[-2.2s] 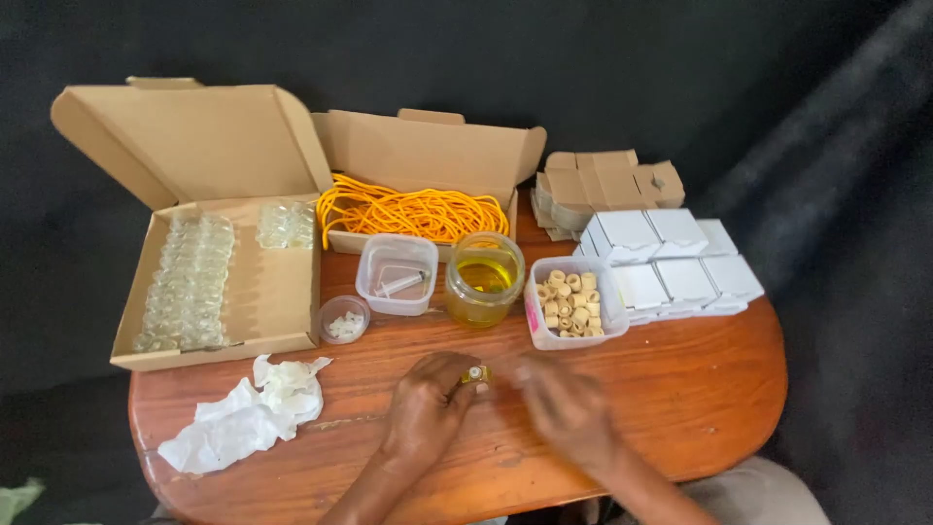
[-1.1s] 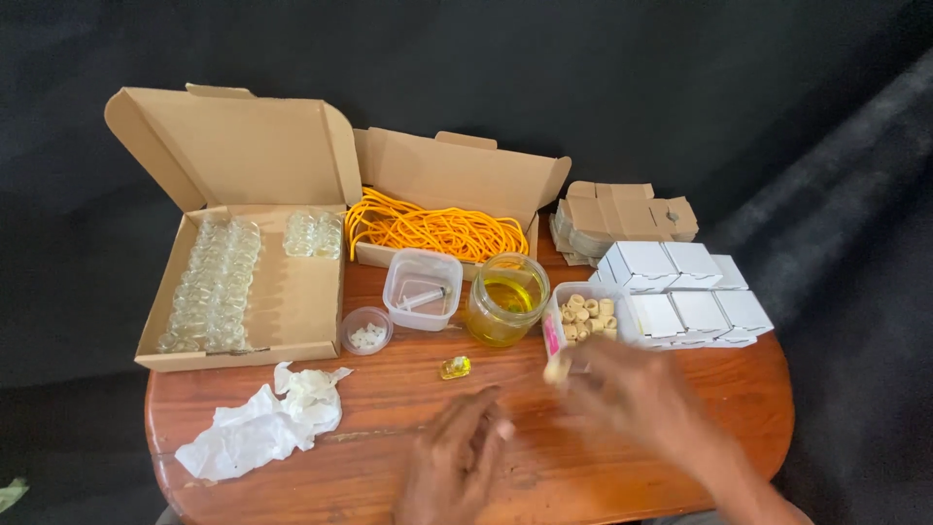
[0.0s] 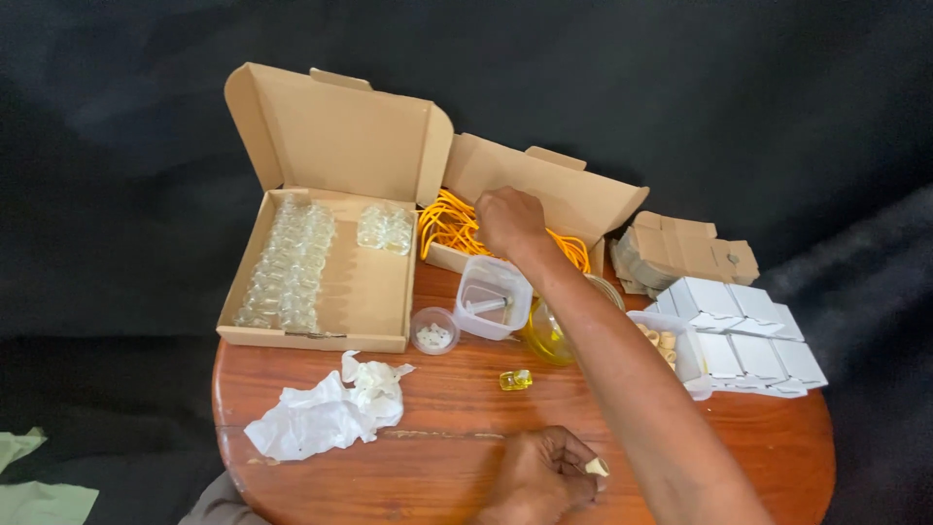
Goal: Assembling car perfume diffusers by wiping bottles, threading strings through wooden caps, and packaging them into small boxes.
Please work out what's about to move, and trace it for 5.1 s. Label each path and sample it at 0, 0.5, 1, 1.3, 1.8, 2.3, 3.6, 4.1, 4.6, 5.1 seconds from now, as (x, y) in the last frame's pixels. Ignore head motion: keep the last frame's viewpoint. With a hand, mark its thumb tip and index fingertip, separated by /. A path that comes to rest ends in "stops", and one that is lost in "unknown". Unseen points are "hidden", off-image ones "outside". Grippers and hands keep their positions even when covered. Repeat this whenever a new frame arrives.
wooden bottle cap: (596, 467) (590, 469) (581, 456) (573, 441) (582, 450) (585, 449) (588, 470) (582, 480) stops
orange cord: hidden (682, 72) (824, 462) (747, 493) (730, 473) (722, 475) (734, 476) (718, 466) stops
left hand: (605, 484)/(596, 466) (593, 469)/(595, 470) (578, 447)/(589, 446) (568, 436)/(581, 434) (579, 442)/(587, 445) (580, 438)/(594, 454) (589, 446)/(589, 492) (583, 453)/(587, 492) stops
right hand: (478, 234)/(486, 226) (868, 26)/(842, 40) (853, 384)/(841, 376) (631, 453)/(628, 451) (626, 454)/(622, 448) (622, 448)/(617, 448) (629, 462)/(630, 469) (619, 468)/(614, 465) (629, 463)/(612, 448) (624, 468)/(612, 451)

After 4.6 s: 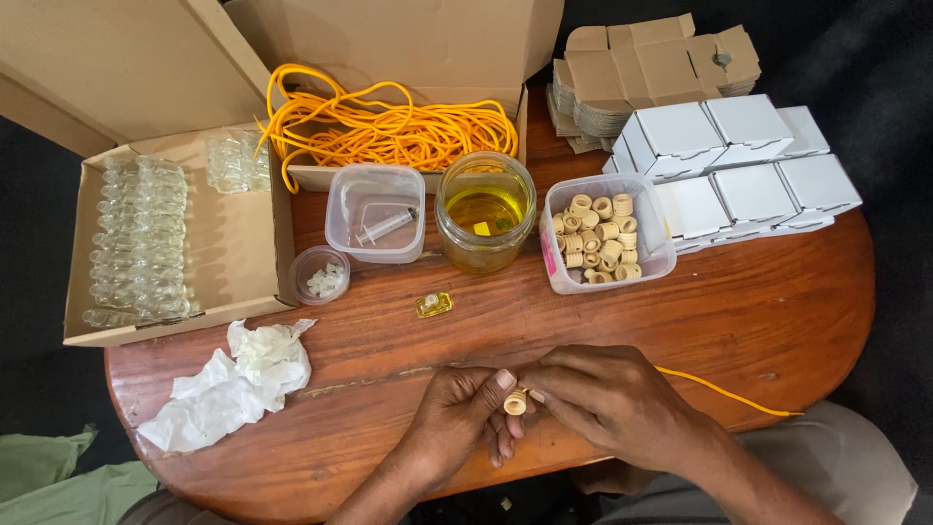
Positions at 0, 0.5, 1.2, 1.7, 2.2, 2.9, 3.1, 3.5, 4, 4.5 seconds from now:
wooden bottle cap: (516, 401) (516, 401) (515, 402) (515, 402) (515, 399) (526, 368) (526, 368) (519, 369) stops
left hand: (511, 372)/(525, 413) (512, 374)/(525, 409) (511, 374)/(522, 415) (513, 375)/(522, 417) (509, 369)/(520, 415) (510, 379)/(512, 372) (513, 388)/(515, 371) (498, 384)/(503, 372) (495, 385)/(496, 381) (496, 383)/(497, 376)
right hand: (537, 394)/(516, 379) (540, 396)/(522, 380) (575, 471)/(531, 387) (576, 466)/(526, 383) (542, 401)/(516, 374) (528, 386)/(527, 351) (531, 386)/(526, 350) (523, 388)/(515, 345) (526, 387)/(517, 351) (517, 387)/(515, 353)

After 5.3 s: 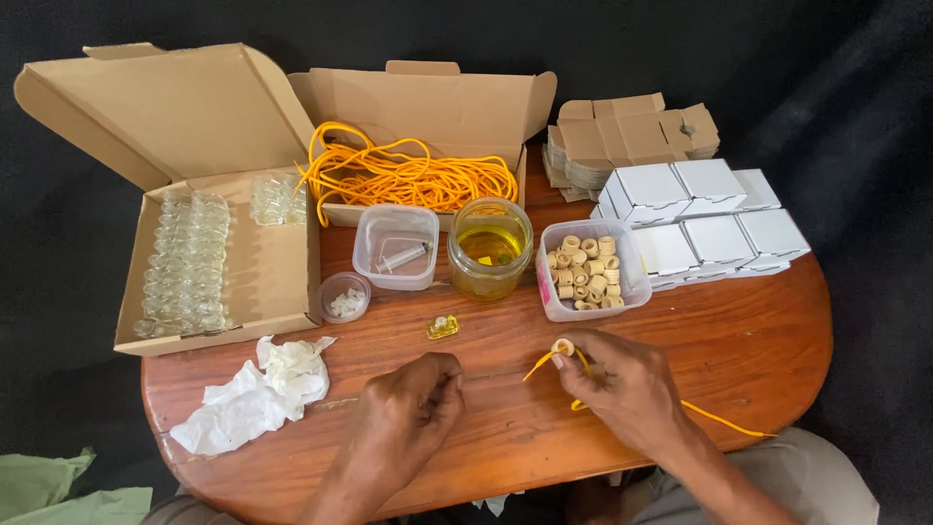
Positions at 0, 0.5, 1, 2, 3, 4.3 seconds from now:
wooden bottle cap: (563, 347) (530, 384) (536, 355) hidden hidden hidden
orange cord: (583, 404) (645, 393) (494, 398) (530, 366) (517, 377) (517, 362)
left hand: (458, 389)/(460, 384) (500, 420)/(513, 410) (445, 447)/(441, 457) (480, 386)/(493, 383) (481, 404)/(502, 385) (447, 417)/(475, 414)
right hand: (557, 363)/(557, 348) (530, 390)/(528, 387) (540, 360)/(539, 363) (587, 395)/(597, 402) (561, 377)/(557, 371) (584, 372)/(585, 372)

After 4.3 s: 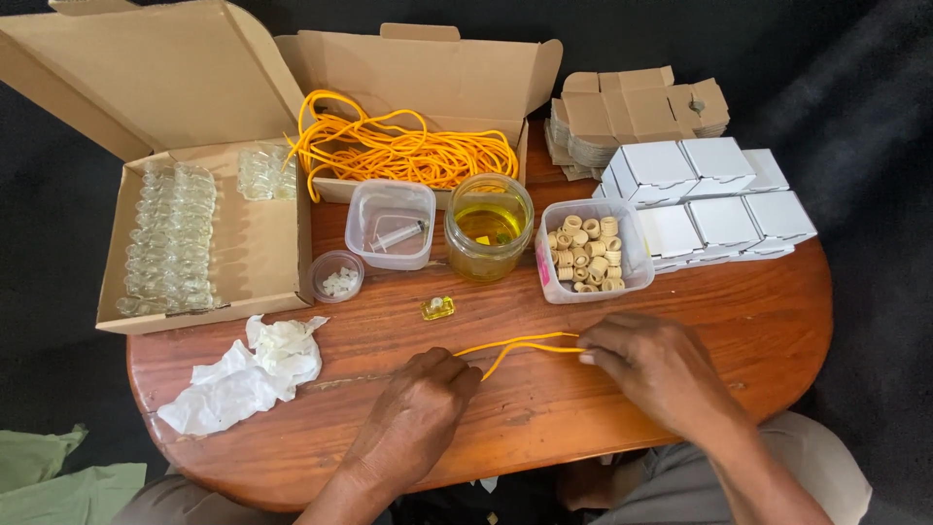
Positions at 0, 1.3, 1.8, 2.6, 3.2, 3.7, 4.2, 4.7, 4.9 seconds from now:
orange cord: (513, 343) (480, 348) (423, 345) stops
left hand: (441, 398)/(469, 395) (395, 402)/(421, 396) (497, 388)/(504, 389) (506, 374)/(515, 374) (500, 374)/(496, 394) (506, 374)/(510, 382) (505, 379)/(509, 383) stops
right hand: (581, 353)/(582, 353) (561, 349)/(550, 351) (524, 384)/(533, 393) (526, 375)/(518, 346) (528, 371)/(516, 364) (581, 337)/(568, 328) (582, 276)/(603, 292) (578, 278)/(590, 288) (579, 276)/(589, 281)

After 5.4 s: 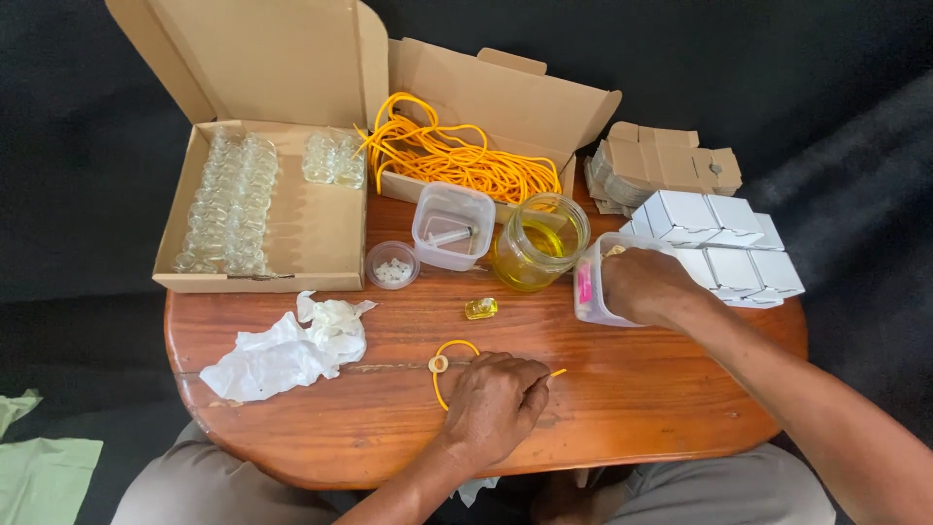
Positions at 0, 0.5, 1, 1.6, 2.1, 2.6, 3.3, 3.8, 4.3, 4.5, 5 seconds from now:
wooden bottle cap: (437, 365) (437, 365) (437, 365) (437, 365) (437, 365) (437, 365) hidden hidden (525, 364) (523, 363) (509, 359)
orange cord: (462, 343) (460, 343) (462, 341) (463, 341) (461, 341) (464, 341) (608, 371) (648, 364) (559, 359) (546, 345) (544, 352)
small wooden bead: hidden (609, 334) (569, 370) (564, 374) (564, 375) (557, 376) (547, 367) (539, 359) (544, 361) (538, 351) (526, 345)
left hand: (536, 386)/(533, 396) (546, 379)/(553, 378) (538, 381)/(548, 385) (540, 381)/(542, 393) (541, 390)/(545, 390) (550, 383)/(550, 380) (549, 371)/(559, 364) (537, 366)/(548, 355) (548, 373)/(551, 352) (538, 368)/(541, 349) (513, 350)/(515, 343)
right hand: (607, 305)/(616, 300) (621, 346)/(609, 340) (573, 377)/(571, 374) (569, 381)/(565, 376) (570, 382)/(567, 378) (565, 379)/(559, 370) (668, 373)/(670, 377) (759, 363)/(763, 371) (567, 369)/(553, 342) (558, 344)/(543, 337) (538, 351)/(532, 341)

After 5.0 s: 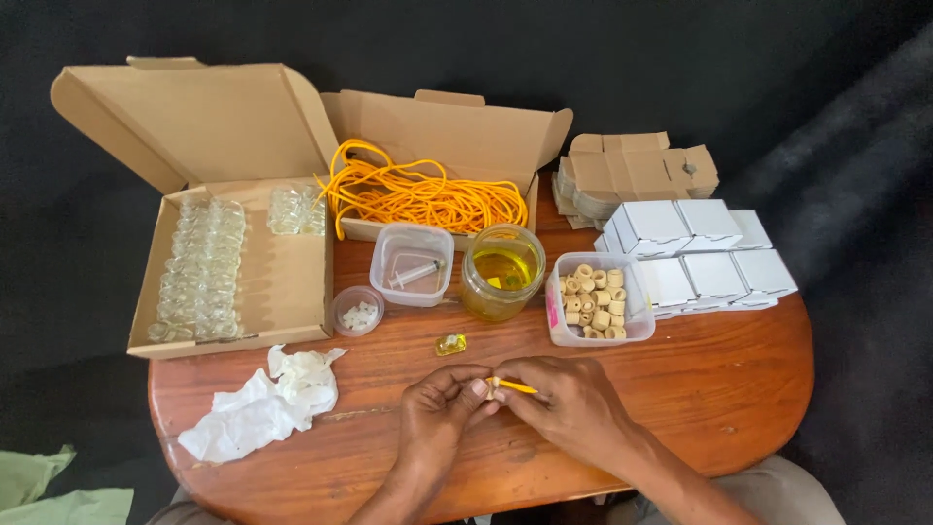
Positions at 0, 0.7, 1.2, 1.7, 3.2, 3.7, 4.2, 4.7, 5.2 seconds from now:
orange cord: (515, 386) (500, 388) (507, 393) (513, 398) hidden (498, 408) (493, 416) (502, 395) (503, 395)
left hand: (487, 385)/(490, 376) (488, 396)/(488, 386) (494, 398)/(500, 389) (493, 393)/(500, 385) (492, 391)/(496, 389) (493, 395)/(503, 386) (493, 391)/(508, 411) (493, 389)/(498, 400) (491, 388)/(500, 401)
right hand: (502, 389)/(497, 379) (497, 396)/(496, 387) (513, 401)/(502, 404) (514, 398)/(507, 392) (504, 406)/(491, 391) stops

